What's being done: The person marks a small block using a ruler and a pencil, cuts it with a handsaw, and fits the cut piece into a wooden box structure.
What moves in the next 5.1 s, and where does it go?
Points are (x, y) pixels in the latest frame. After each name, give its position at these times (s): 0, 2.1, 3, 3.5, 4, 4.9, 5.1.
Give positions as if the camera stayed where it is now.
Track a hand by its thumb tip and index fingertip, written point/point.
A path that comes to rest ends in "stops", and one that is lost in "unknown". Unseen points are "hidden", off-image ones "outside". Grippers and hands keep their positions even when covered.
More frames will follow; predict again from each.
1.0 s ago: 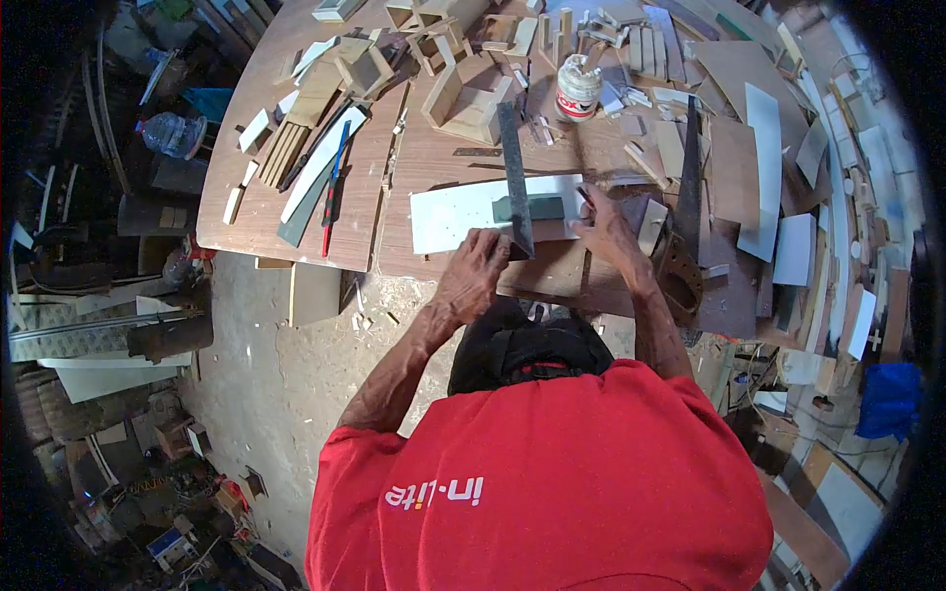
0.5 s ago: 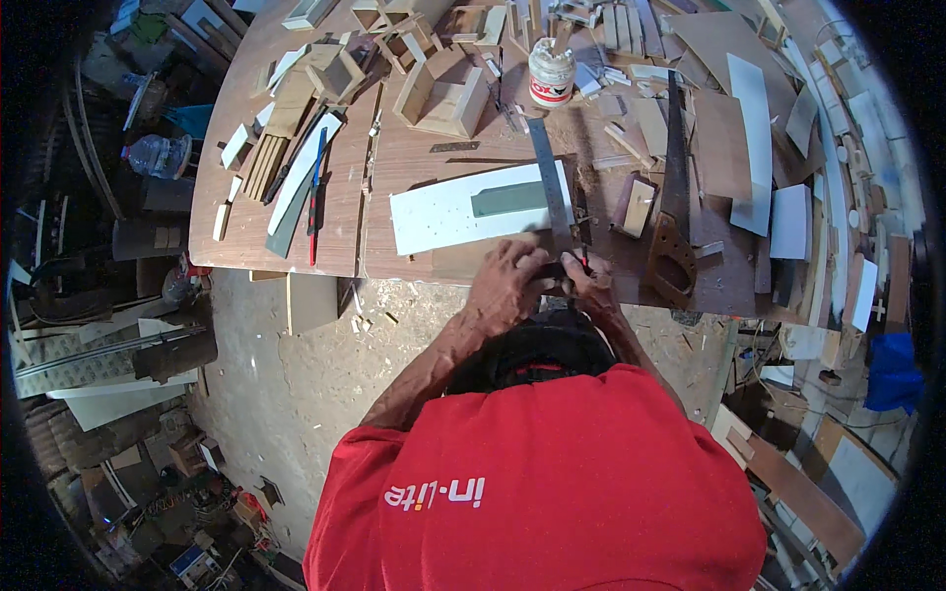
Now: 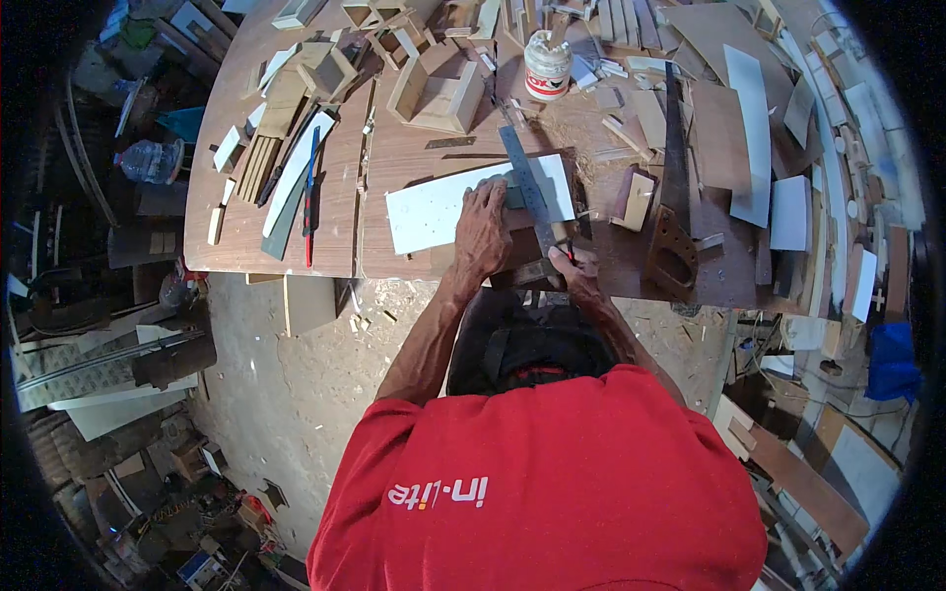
metal try square: (532, 199) (517, 164) stops
red pencil: (571, 253) (554, 221) (551, 223) (580, 237) (573, 222) (572, 218) (574, 233)
left hand: (502, 221)/(504, 183) (519, 242)/(527, 204) stops
right hand: (553, 248)/(550, 260) (531, 214)/(529, 236) (531, 216)/(527, 232) (597, 216)/(577, 232) (567, 218)/(562, 211) (561, 216)/(560, 212) (574, 230)/(568, 227)

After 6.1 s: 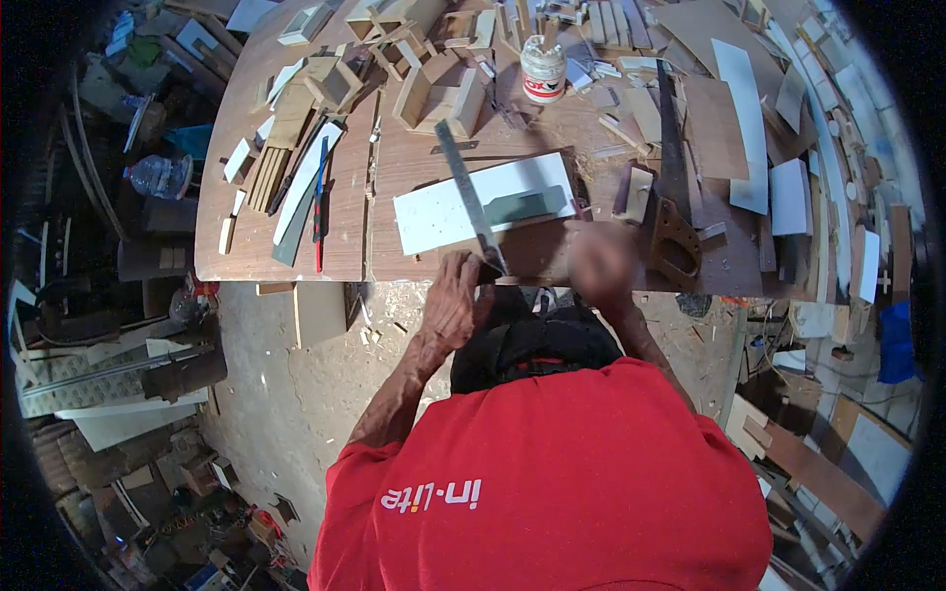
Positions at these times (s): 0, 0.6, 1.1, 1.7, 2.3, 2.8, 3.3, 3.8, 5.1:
metal try square: (470, 202) (388, 190) (392, 172) stops
red pencil: (524, 201) (425, 177) (407, 159) (402, 168) stops
clear plastic ruler: hidden (491, 94) (491, 94) (491, 94) (496, 85) (507, 89) (454, 171) (375, 227) (352, 186)
left hand: (488, 286)/(478, 260) (392, 248)/(394, 231) (379, 234)/(388, 210) (379, 238)/(390, 214) (377, 231)/(385, 209) (377, 226)/(383, 205) (369, 167)/(381, 158) (374, 189)/(394, 206) (350, 222)/(335, 212)
right hand: (580, 240)/(572, 226) (429, 218)/(425, 186) (391, 200)/(408, 165) (506, 133)/(516, 119) (514, 115)/(527, 96) (515, 114)/(525, 123) (470, 218)/(460, 190) (400, 183)/(409, 175) (591, 189)/(589, 182)

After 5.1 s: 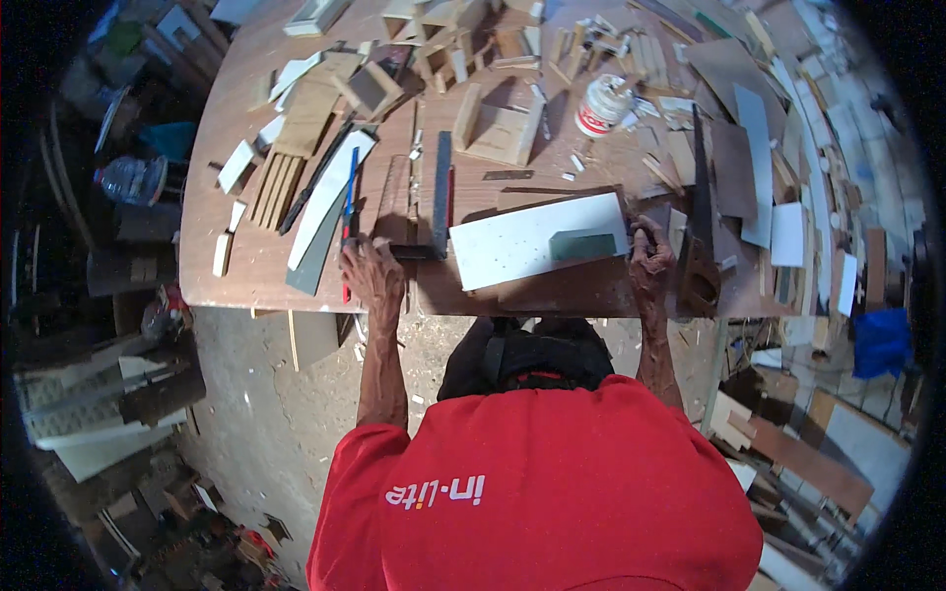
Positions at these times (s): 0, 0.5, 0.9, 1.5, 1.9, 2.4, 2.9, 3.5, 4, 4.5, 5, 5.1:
small green block: (582, 245) (584, 247) (589, 240) (557, 227) (567, 230) (704, 208) (714, 222) (578, 238) (576, 232) (577, 231) (573, 203) (577, 207)
white rectangular board: (540, 239) (549, 239) (546, 237) (514, 225) (521, 225) (669, 188) (684, 195) (699, 200) stops
clear plastic ruler: (387, 207) (379, 229) stops
handsaw with wooden handle: (699, 214) (696, 212) (692, 208) (700, 227) (717, 241) (747, 319) (726, 331) (672, 325) (642, 341) (632, 342) (639, 354) (640, 356)
left hand: (384, 247)/(365, 235) (535, 233)/(533, 214) (584, 258)/(569, 201) (540, 248)/(530, 194) (551, 256)/(548, 199) (687, 232)/(708, 187) (700, 220)/(718, 206) (563, 250)/(566, 222) (563, 245)/(561, 216) (566, 245)/(560, 217) (563, 213)/(555, 192) (561, 211)/(557, 193)
right hand: (642, 230)/(638, 222) (671, 304)/(692, 283) (668, 295)/(684, 274) (689, 290)/(698, 284) (713, 302)/(710, 304) (732, 388)/(725, 391) (699, 414)/(692, 422) (683, 413)/(694, 395) (648, 435)/(655, 420) (634, 440)/(633, 434) (631, 454)/(641, 439) (631, 456)/(641, 441)

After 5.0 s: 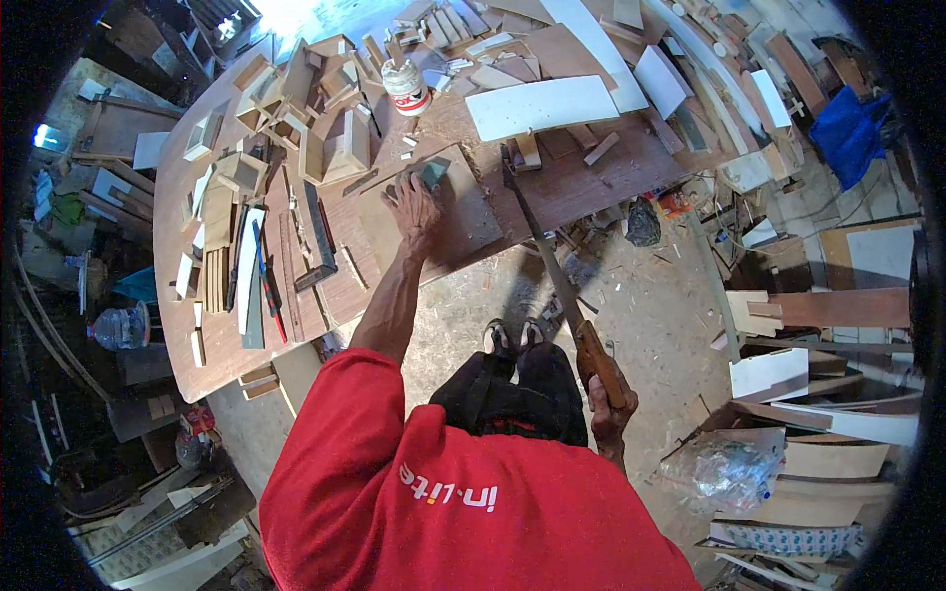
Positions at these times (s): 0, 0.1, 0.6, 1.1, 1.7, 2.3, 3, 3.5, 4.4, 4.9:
small green block: (429, 176) (433, 178) (470, 183) (473, 183) (480, 182) (472, 181) (469, 179) (468, 180) (474, 184) (474, 185)
handsaw with wooden handle: (556, 273) (558, 275) (545, 265) (542, 270) (546, 275) (536, 274) (534, 271) (531, 267) (529, 251) (537, 258)
left hand: (430, 189)/(415, 177) (428, 189)/(418, 176) (463, 193)/(459, 171) (483, 188)/(471, 169) (472, 183)/(469, 174) (471, 183)/(466, 172) (472, 184)/(466, 173) (471, 183)/(465, 174) (480, 200)/(461, 171) (472, 193)/(461, 170)
right hand: (597, 379)/(603, 358) (598, 381)/(604, 360) (588, 372)/(594, 349) (580, 365)/(589, 341) (578, 366)/(590, 337) (570, 370)/(583, 336) (568, 354)/(576, 325) (566, 349)/(577, 315) (565, 332)/(574, 306) (573, 340)/(584, 311)

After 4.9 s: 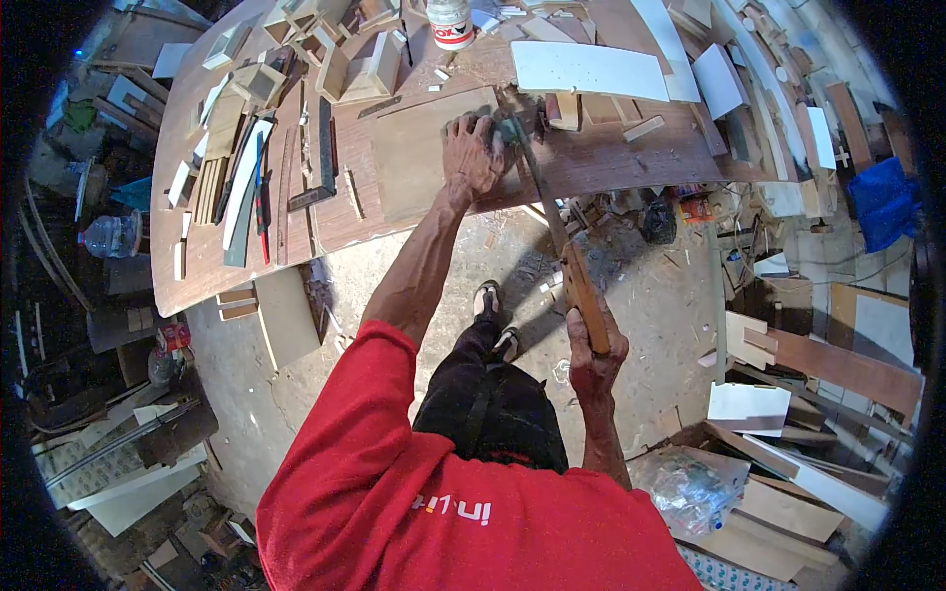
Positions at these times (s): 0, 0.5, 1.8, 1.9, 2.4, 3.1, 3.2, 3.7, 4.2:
handsaw with wooden handle: (554, 219) (550, 222) (551, 216) (556, 223) (547, 209) (544, 210) (550, 224) (544, 199) (546, 224)
right hand: (575, 317)/(592, 289) (570, 319)/(587, 288) (573, 306)/(587, 280) (577, 307)/(587, 283) (567, 300)/(578, 277) (564, 304)/(571, 283) (568, 313)/(576, 291) (563, 296)/(573, 274) (564, 312)/(572, 293)

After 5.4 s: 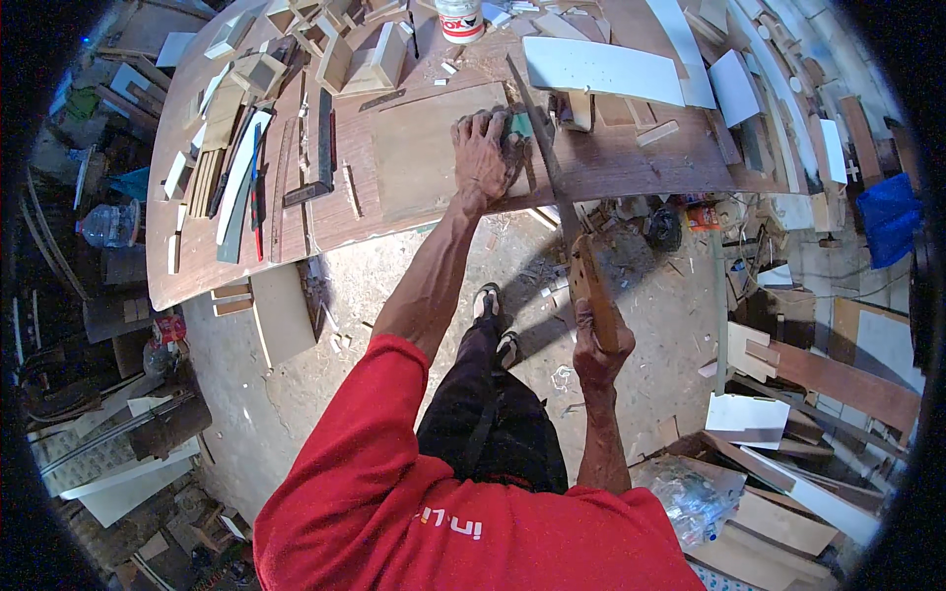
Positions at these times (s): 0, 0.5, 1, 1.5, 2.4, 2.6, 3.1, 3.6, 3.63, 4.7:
handsaw with wooden handle: (563, 204) (581, 206) (565, 218) (560, 220) (565, 222) (557, 205) (554, 190) (558, 228) (558, 228) (556, 183)
right hand: (584, 304)/(591, 300) (594, 314)/(601, 304) (583, 323)/(597, 306) (577, 320)/(592, 300) (577, 322)/(599, 299) (575, 305)/(593, 284) (571, 287)/(579, 277) (572, 331)/(588, 311) (573, 333)/(588, 313) (578, 282)/(581, 261)

